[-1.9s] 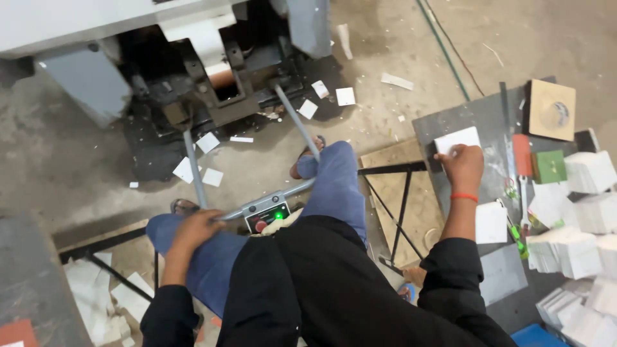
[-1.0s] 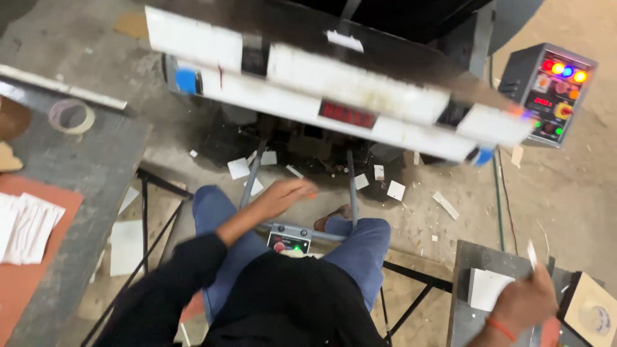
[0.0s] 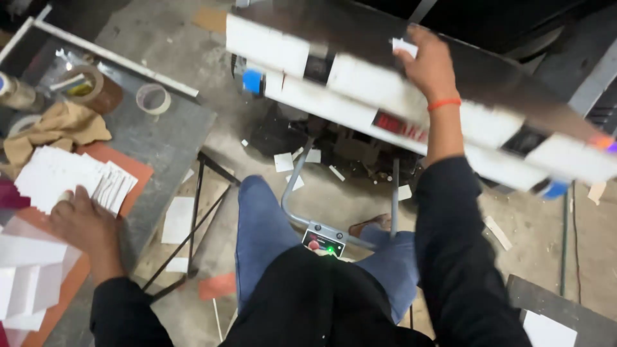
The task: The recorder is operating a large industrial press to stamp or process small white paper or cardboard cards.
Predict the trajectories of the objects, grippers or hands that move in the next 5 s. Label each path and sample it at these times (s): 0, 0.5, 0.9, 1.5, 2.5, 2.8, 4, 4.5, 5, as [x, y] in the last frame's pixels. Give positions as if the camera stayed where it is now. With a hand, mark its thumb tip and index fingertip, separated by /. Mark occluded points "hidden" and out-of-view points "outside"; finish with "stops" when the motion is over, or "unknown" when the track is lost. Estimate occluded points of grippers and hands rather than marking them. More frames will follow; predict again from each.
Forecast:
small white card: [405, 47] [408, 51] [410, 54] [413, 59] [75, 183] hidden hidden hidden hidden
small white card: [550, 332] [550, 332] [522, 340] [583, 339] [394, 72] hidden hidden [356, 163] [88, 184]
small white card: hidden hidden hidden hidden [551, 341] [551, 341] [562, 344] [376, 146] [395, 83]
left hand: [88, 203]/[84, 190] [273, 203]/[275, 197] [307, 246]/[312, 243] [337, 215]/[340, 214] [86, 210]/[82, 199] [93, 209]/[87, 202] [323, 222]/[327, 219] [360, 208]/[365, 170] [90, 206]/[87, 191]
right hand: [393, 58]/[406, 41] [492, 264]/[492, 261] [502, 336]/[516, 346] outside [385, 82]/[398, 76] [419, 152]/[422, 145] outside/[554, 345] [376, 164]/[376, 149] [386, 96]/[397, 87]

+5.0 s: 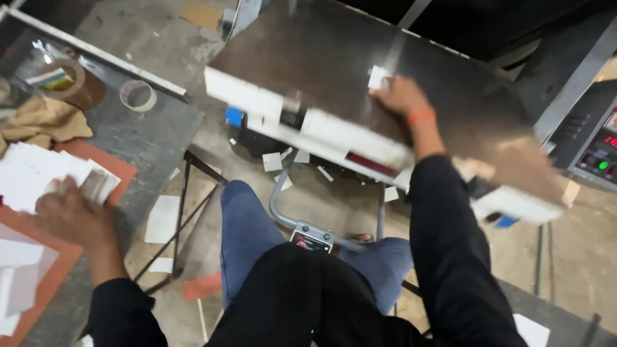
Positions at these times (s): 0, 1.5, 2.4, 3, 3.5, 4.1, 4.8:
small white card: [379, 78] hidden [155, 165] hidden hidden hidden hidden
small white card: [532, 333] [554, 338] [369, 104] hidden hidden hidden [274, 170]
small white card: hidden hidden [525, 323] [525, 323] [515, 329] [566, 323] [364, 120]
left hand: [79, 201]/[76, 187] [313, 199]/[312, 199] [167, 184]/[170, 178] [126, 195]/[126, 186] [307, 227]/[310, 224] [319, 187]/[321, 186] [270, 195]/[279, 186]
right hand: [371, 92]/[382, 84] outside [376, 120]/[373, 112] [469, 189]/[470, 175] [501, 328]/[512, 337] [546, 339]/[545, 330] [368, 143]/[362, 126]

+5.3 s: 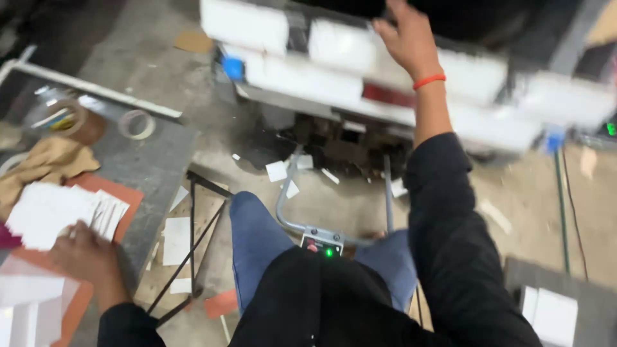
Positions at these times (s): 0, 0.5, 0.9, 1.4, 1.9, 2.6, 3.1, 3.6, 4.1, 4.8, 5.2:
small white card: [555, 319] [553, 287] [545, 301] [577, 297] [353, 129] hidden hidden hidden [379, 88] [139, 207] [69, 223]
small white card: hidden hidden hidden hidden [546, 305] [546, 305] [555, 316] [562, 307] [550, 260] [361, 108] hidden
left hand: [87, 239]/[86, 231] [250, 215]/[250, 206] [306, 215]/[307, 209] [324, 200]/[328, 197] [341, 199]/[342, 161] [82, 251]/[67, 242] [320, 241]/[324, 234] [305, 222]/[305, 218] [355, 222]/[359, 217] [147, 236]/[147, 221] [93, 254]/[80, 242]
right hand: [374, 36]/[387, 14] [537, 277]/[554, 280] [532, 304]/[545, 306] [566, 312]/[567, 301] [361, 149]/[354, 134] [398, 74]/[402, 66] [573, 318]/[583, 315] [519, 310]/[544, 317] [542, 273]/[542, 262] [370, 117]/[367, 111] [417, 46]/[424, 49]

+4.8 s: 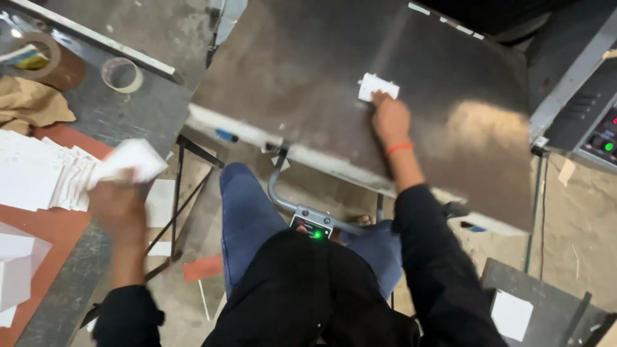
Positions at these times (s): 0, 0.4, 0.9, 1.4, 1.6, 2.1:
small white card: [130, 162] [53, 168] hidden hidden hidden hidden
small white card: [378, 89] hidden hidden hidden hidden [368, 138]
small white card: [511, 316] [511, 316] [533, 302] [524, 318] [519, 318] [388, 149]
left hand: [136, 193]/[137, 178] [76, 204]/[63, 190] [315, 229]/[313, 229] [289, 194]/[293, 198] [309, 202]/[313, 201] [362, 181]/[366, 145]
right hand: [379, 102]/[377, 96] [445, 32]/[450, 37] [511, 293]/[526, 298] [516, 325]/[516, 333] [513, 330]/[511, 326] [388, 166]/[387, 149]

